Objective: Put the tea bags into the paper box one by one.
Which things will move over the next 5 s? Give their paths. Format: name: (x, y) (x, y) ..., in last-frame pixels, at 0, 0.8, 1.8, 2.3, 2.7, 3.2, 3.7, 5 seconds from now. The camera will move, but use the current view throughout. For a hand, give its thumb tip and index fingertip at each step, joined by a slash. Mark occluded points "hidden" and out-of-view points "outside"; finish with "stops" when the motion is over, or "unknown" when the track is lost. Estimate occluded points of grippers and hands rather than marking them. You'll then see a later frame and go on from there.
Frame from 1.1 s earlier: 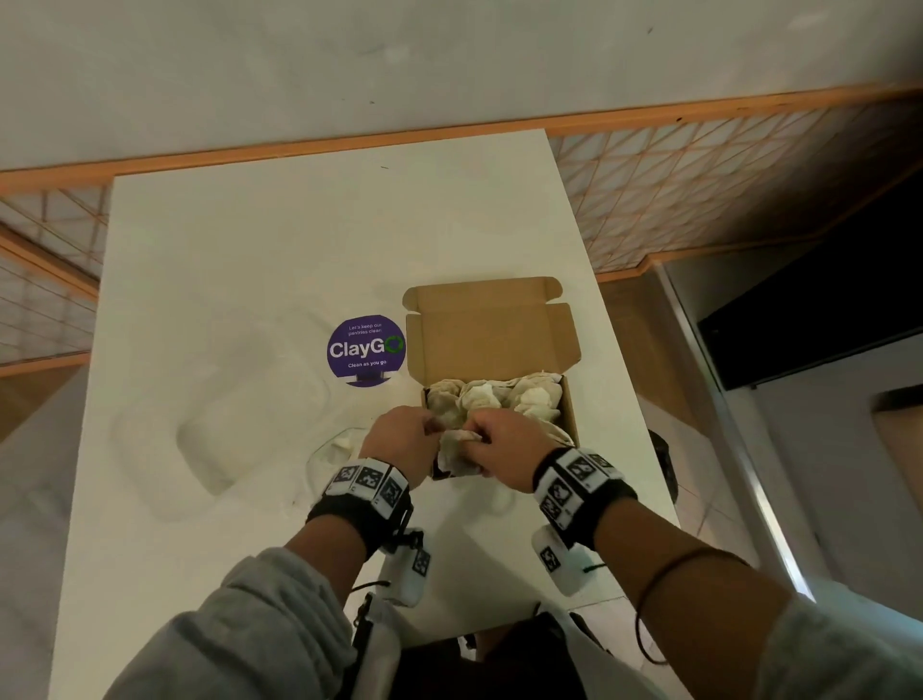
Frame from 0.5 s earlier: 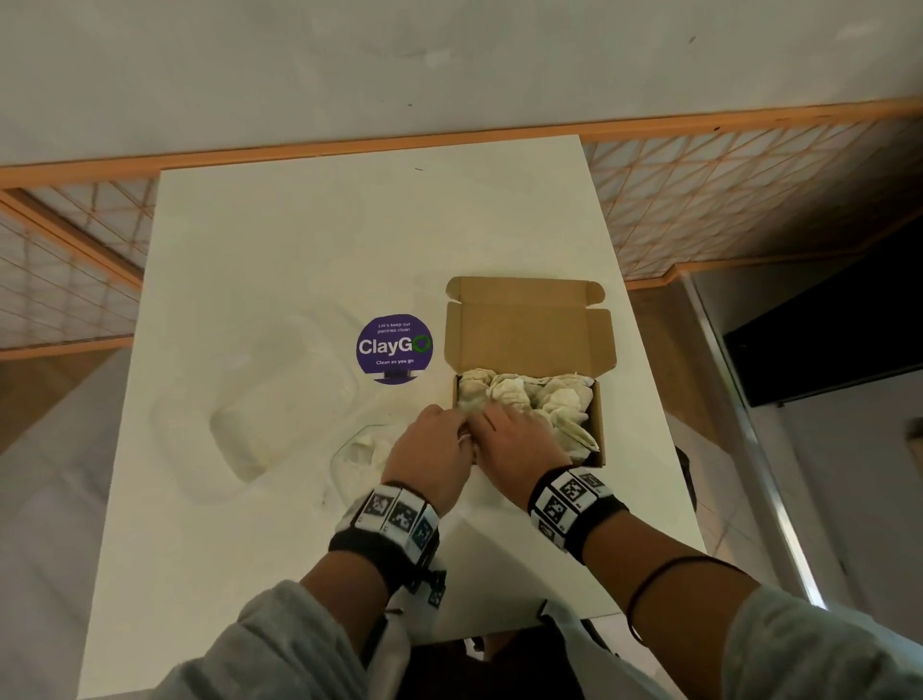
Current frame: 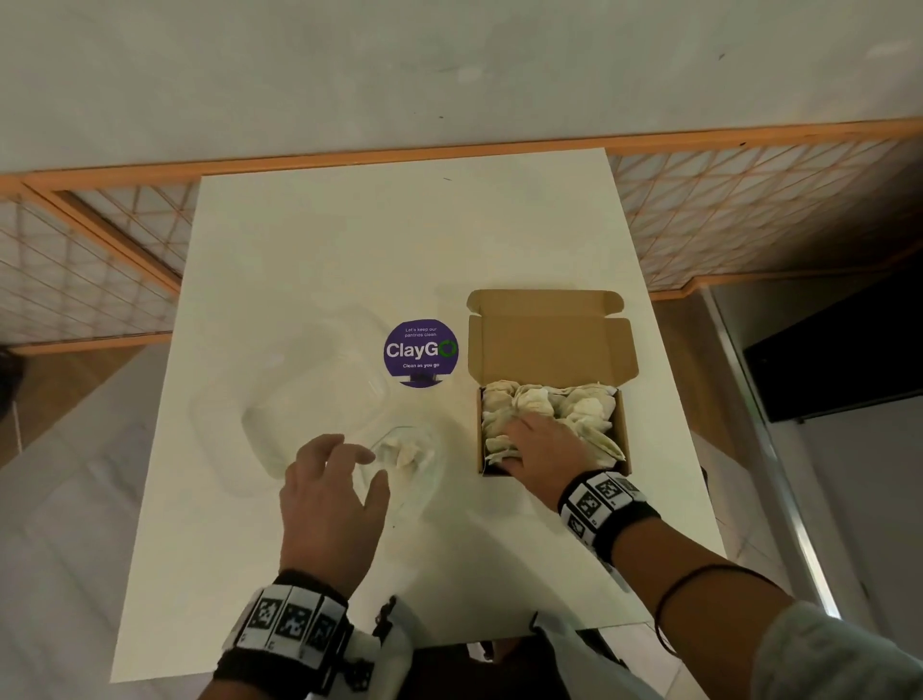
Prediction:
white tea bag: (404, 456) hidden (410, 484) (386, 492) (337, 460) (335, 447) (380, 429) (326, 525)
left hand: (381, 480)/(373, 464) (361, 510)/(375, 469) (344, 491)/(356, 451) (357, 485)/(367, 481) (305, 439)/(333, 451) (316, 428)/(315, 417) (339, 444)/(338, 460) (306, 486)/(327, 543)
right hand: (499, 456)/(505, 432) (401, 497)/(387, 477) (431, 497)/(412, 498) (406, 465)/(381, 458) (387, 483)/(373, 473) (325, 460)/(351, 489) (376, 451)/(375, 452) (334, 531)/(354, 388)

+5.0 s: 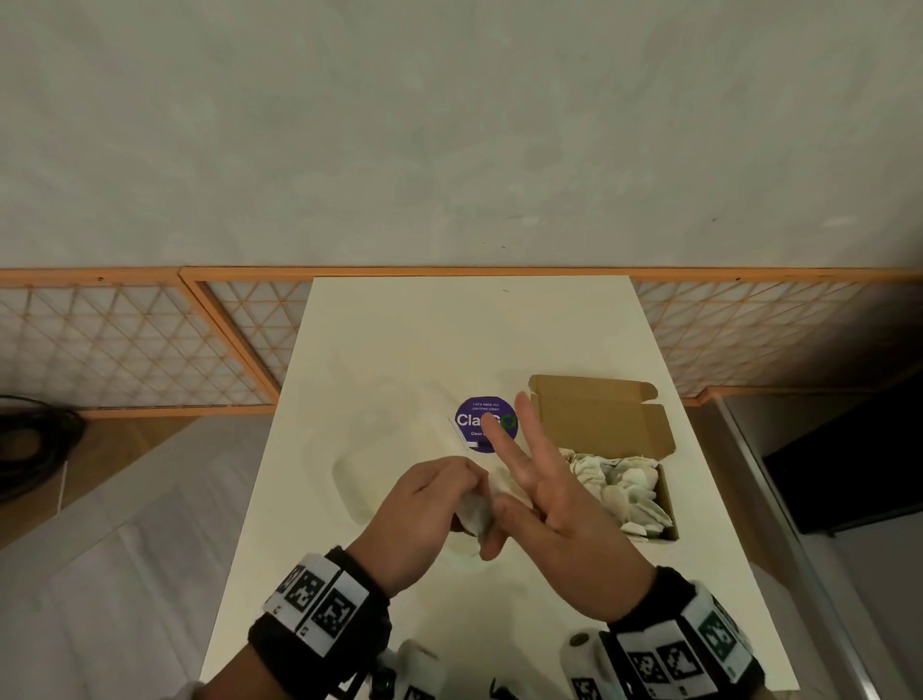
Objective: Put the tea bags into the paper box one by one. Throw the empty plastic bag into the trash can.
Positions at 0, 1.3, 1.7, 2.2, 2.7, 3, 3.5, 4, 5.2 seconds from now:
white tea bag: (475, 511) (500, 477) (490, 483) (488, 502) (509, 520) (523, 518) (610, 494) (587, 508) hidden
clear plastic bag: (467, 543) (467, 543) (467, 543) (467, 543) (467, 543) (467, 543) (467, 543) (467, 543) (473, 419)
left hand: (470, 475)/(484, 518) (486, 458)/(487, 472) (482, 450)/(482, 460) (484, 470)/(497, 431) (517, 482)/(528, 480) (524, 501)/(540, 473) (538, 502)/(541, 487) (475, 525)/(473, 517) (466, 443)/(442, 377)
right hand: (494, 504)/(518, 402) (520, 462)/(504, 475) (500, 479)/(502, 494) (500, 499)/(518, 514) (510, 509)/(524, 517) (521, 527)/(520, 484) (607, 495)/(620, 504) (591, 510)/(583, 495) (488, 441)/(496, 419)

